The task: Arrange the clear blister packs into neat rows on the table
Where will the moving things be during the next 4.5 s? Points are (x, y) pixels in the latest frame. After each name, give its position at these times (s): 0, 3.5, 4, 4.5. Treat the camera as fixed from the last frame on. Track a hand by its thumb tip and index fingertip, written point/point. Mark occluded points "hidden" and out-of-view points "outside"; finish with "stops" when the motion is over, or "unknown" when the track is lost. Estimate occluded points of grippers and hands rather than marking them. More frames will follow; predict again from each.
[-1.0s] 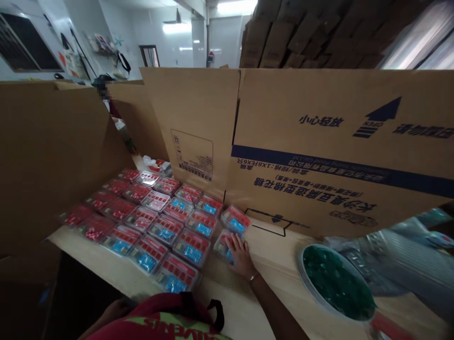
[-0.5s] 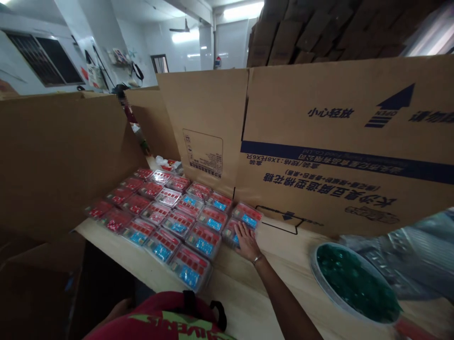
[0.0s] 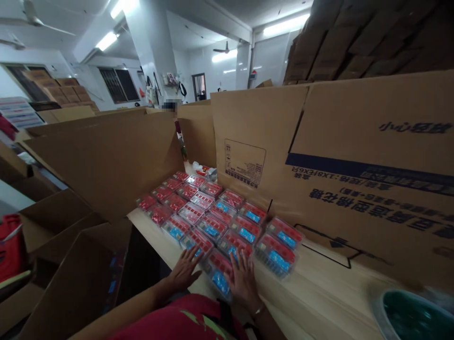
left hand: (195, 272)/(202, 257) (187, 190)/(190, 185) (171, 215)/(177, 206) (212, 199)/(214, 191)

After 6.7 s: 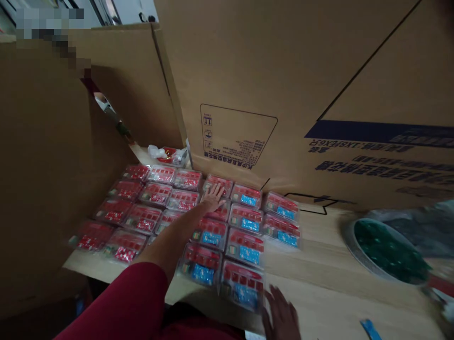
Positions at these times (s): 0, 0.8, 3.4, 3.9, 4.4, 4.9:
clear blister pack with red card and blue sachet: (245, 248) (245, 248) (245, 248) (243, 245) (248, 249) (275, 266)
clear blister pack with red card and blue sachet: (242, 285) (242, 285) (242, 285) (234, 278) (239, 281) (267, 296)
left hand: (224, 201)/(223, 188) (195, 245)/(194, 228) (250, 220)/(247, 201) (212, 260)/(213, 239) stops

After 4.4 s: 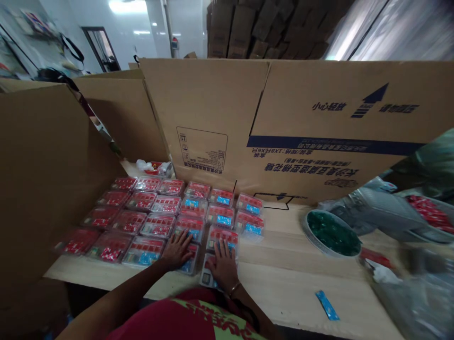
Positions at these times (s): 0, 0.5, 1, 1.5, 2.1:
clear blister pack with red card and blue sachet: (223, 241) (246, 254) (286, 262) (307, 252) (306, 251)
clear blister pack with red card and blue sachet: (216, 271) (241, 283) (282, 293) (303, 278) (300, 278)
right hand: (208, 260)/(214, 242) (234, 276)/(238, 258) (276, 280)/(280, 264) (298, 265)/(301, 251) (299, 263)/(300, 251)

